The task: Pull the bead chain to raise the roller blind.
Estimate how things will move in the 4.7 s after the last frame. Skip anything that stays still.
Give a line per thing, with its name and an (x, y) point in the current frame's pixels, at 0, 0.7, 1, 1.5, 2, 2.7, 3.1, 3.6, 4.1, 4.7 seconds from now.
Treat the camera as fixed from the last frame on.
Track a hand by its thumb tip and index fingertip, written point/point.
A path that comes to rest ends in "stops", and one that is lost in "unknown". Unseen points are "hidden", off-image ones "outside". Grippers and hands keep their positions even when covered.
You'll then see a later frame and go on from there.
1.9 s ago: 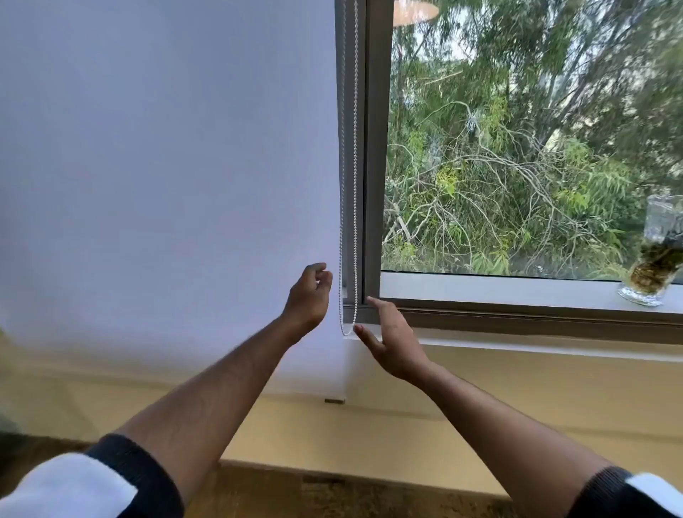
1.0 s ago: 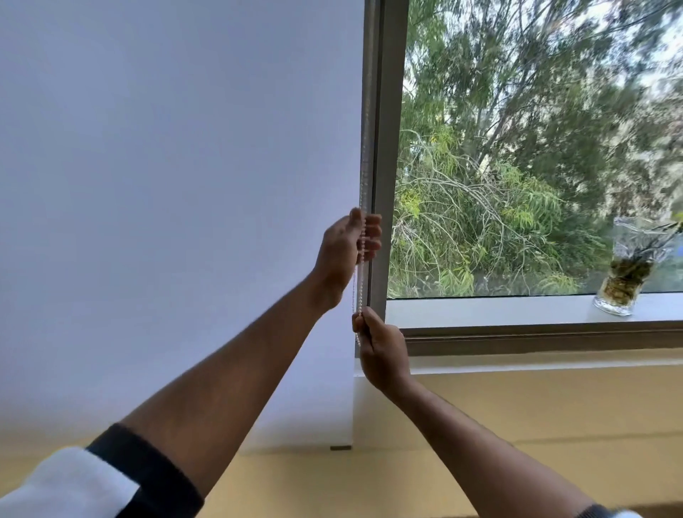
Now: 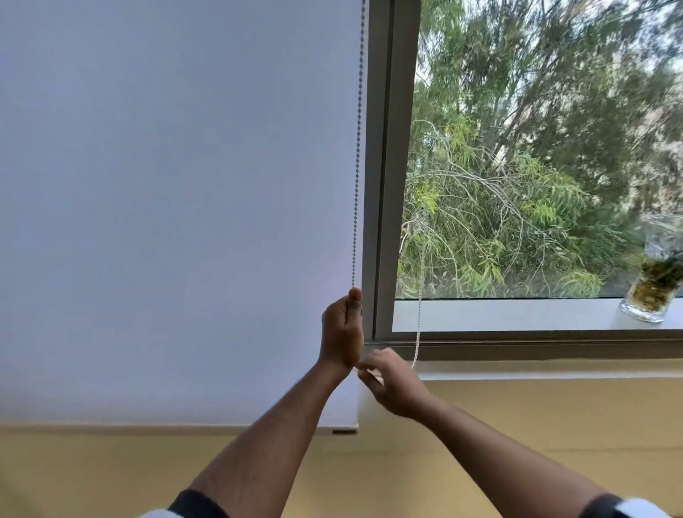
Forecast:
white bead chain: (355, 208) (353, 209) (349, 214) (361, 207) (358, 211) (348, 206) (348, 169) (373, 165) (357, 147) (352, 134)
white roller blind: (179, 214) (189, 203) (187, 204) (175, 192) (172, 175) (132, 151) (113, 114) (69, 70) (39, 37) (67, 4)
left hand: (355, 287)/(354, 325) (358, 358)/(370, 382) (328, 274)/(366, 292) (348, 233)/(351, 276) (348, 301)/(365, 337) (323, 311)/(346, 327) (347, 175)/(378, 225) (379, 252)/(391, 311) (357, 279)/(362, 329) (316, 175)/(363, 213)
right hand: (361, 371)/(355, 370) (355, 311)/(348, 319) (353, 349)/(346, 348) (360, 382)/(357, 385) (372, 302)/(353, 307) (348, 309)/(342, 316) (363, 373)/(360, 376) (379, 344)/(372, 356) (361, 176)/(353, 192) (341, 307)/(341, 328)

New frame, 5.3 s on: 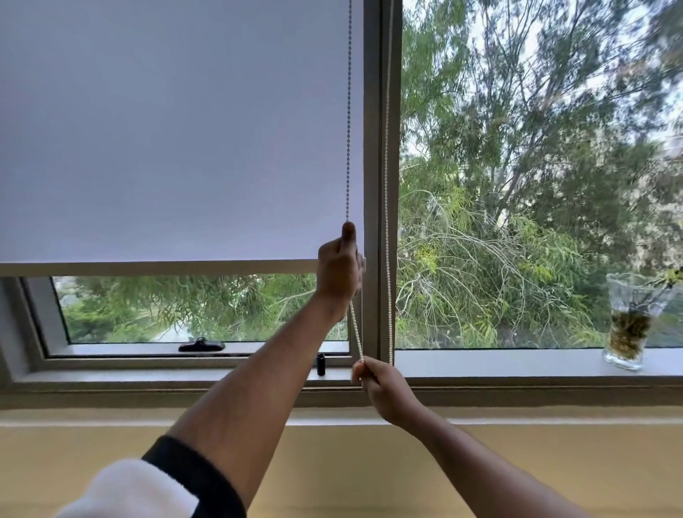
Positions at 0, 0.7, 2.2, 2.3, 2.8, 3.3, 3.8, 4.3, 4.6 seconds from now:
white bead chain: (348, 203) (357, 195) (384, 229) (390, 237) (380, 184) (362, 201) (360, 133) (379, 178) (371, 148)
white roller blind: (181, 136) (169, 120) (138, 37) (149, 37) outside outside outside outside outside
left hand: (348, 222)/(352, 262) (364, 320)/(361, 357) (386, 259)/(386, 297) (389, 266)/(386, 300) (346, 132)/(381, 174) (361, 72)/(366, 115) (362, 147)/(385, 188) (375, 190)/(391, 235) (341, 133)/(378, 170)
right hand: (364, 374)/(355, 383) (353, 217)/(341, 219) (385, 158)/(358, 160) (390, 162)/(375, 162) (375, 207)/(365, 222) (362, 270)/(361, 282) (387, 130)/(363, 154) (382, 93)/(370, 92) (374, 172)/(360, 182)

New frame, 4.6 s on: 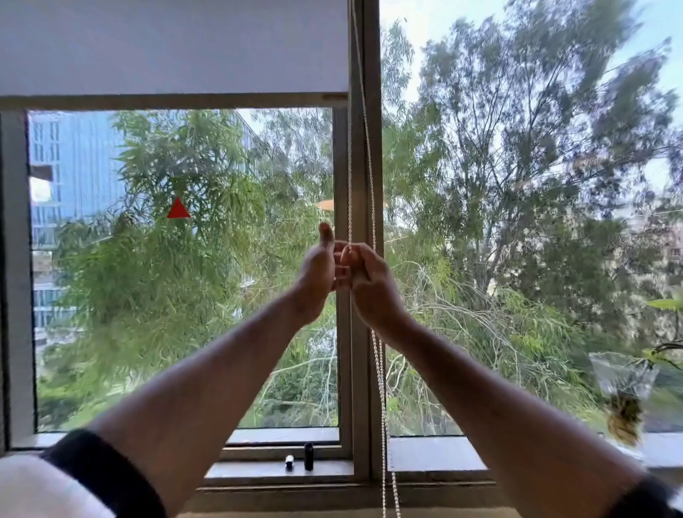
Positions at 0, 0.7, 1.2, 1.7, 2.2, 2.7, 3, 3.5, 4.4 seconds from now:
white bead chain: (350, 237) (342, 185) (358, 212) (334, 157) (352, 81) (367, 99) (351, 56) (326, 117) (367, 76)
white roller blind: (174, 53) outside outside outside outside outside outside outside outside
left hand: (325, 225)/(357, 254) (339, 192)/(343, 224) (360, 237)/(360, 268) (308, 168)/(336, 198) (353, 93)/(357, 125) (372, 176)/(379, 204) (361, 181)/(367, 211) (309, 101)/(342, 124) (373, 149)/(381, 181)
right hand: (354, 257)/(341, 266) (362, 279)/(348, 287) (356, 145)/(337, 131) (336, 195)/(324, 199) (362, 220)/(357, 233) (385, 115)/(365, 113) (353, 84)/(336, 83) (335, 182)/(324, 190) (372, 86)/(351, 78)

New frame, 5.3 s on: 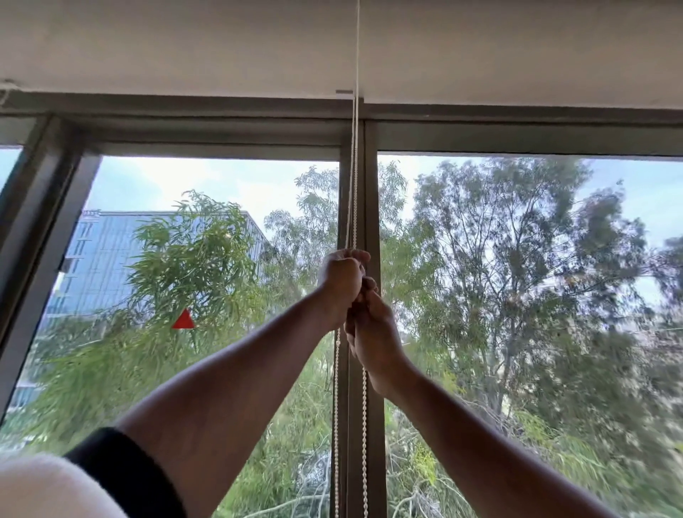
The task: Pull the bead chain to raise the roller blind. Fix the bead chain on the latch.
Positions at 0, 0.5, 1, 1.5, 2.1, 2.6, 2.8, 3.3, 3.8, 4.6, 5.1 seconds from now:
white bead chain: (353, 240) (357, 260) (351, 383) (383, 440) (393, 493) (354, 494) (347, 509) outside outside outside outside
white roller blind: (187, 49) (187, 17) hidden hidden hidden hidden hidden hidden hidden hidden hidden
left hand: (352, 267)/(368, 259) (348, 296)/(363, 298) (349, 438)/(359, 465) outside outside outside outside outside outside outside outside
right hand: (353, 299)/(346, 307) (351, 339)/(349, 349) (353, 505)/outside outside outside outside outside outside outside outside outside

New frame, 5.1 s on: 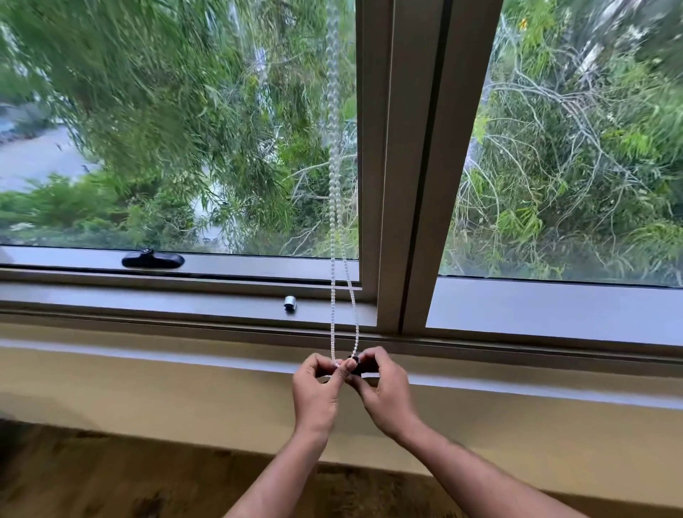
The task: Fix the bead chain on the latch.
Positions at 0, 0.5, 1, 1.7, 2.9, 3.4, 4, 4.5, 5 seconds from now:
white bead chain: (335, 208) (386, 211) (414, 216) (355, 212) (367, 209) (357, 209) (293, 210) (282, 193) (293, 188)
black chain latch body: (362, 365) (353, 363) (348, 372) (334, 390) (329, 366) (333, 356) (286, 356) (261, 349) (266, 345)
small silver latch cap: (290, 304) (290, 304) (290, 304) (290, 304) (290, 304) (290, 304) (290, 304) (289, 317) (294, 327)
left hand: (352, 363)/(340, 373) (352, 361)/(336, 358) (329, 351)/(349, 355) (324, 353)/(345, 371) (323, 353)/(341, 348) (331, 346)/(350, 344) (279, 351)/(298, 347) (254, 346)/(275, 339) (262, 337)/(282, 333)
right hand: (347, 373)/(358, 366) (339, 370)/(348, 365) (335, 380)/(339, 366) (336, 360)/(336, 363) (344, 347)/(342, 351) (338, 342)/(342, 346) (304, 303)/(302, 299) (290, 315)/(283, 308) (301, 309)/(299, 304)

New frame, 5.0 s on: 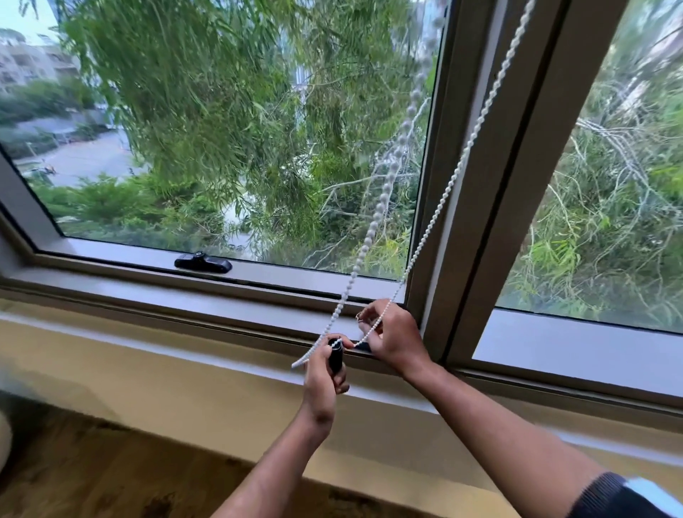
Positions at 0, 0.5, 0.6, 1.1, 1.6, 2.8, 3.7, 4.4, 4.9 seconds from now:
white bead chain: (381, 208) (378, 221) (383, 225) (452, 243) (425, 244) (485, 260) (433, 251) (474, 256) (504, 261)
black chain latch body: (335, 357) (366, 353) (377, 355) (417, 368) (409, 375) (409, 383) (416, 376) (408, 377) (412, 367)
small silver latch cap: (362, 344) (404, 347) (408, 349) (439, 351) (428, 358) hidden (451, 376) (443, 368) (437, 362)
left hand: (332, 349)/(351, 348) (362, 344)/(379, 344) (373, 349)/(389, 350) (411, 362)/(433, 358) (403, 367)/(421, 353) (428, 389)/(426, 363) (427, 385)/(420, 378) (429, 382)/(422, 365) (425, 382)/(414, 362)
right hand: (365, 327)/(364, 321) (401, 357)/(398, 339) (405, 363)/(401, 342) (436, 367)/(427, 342) (430, 376)/(411, 350) (432, 394)/(416, 360) (439, 365)/(424, 375) (410, 363)/(394, 357) (431, 361)/(407, 351)

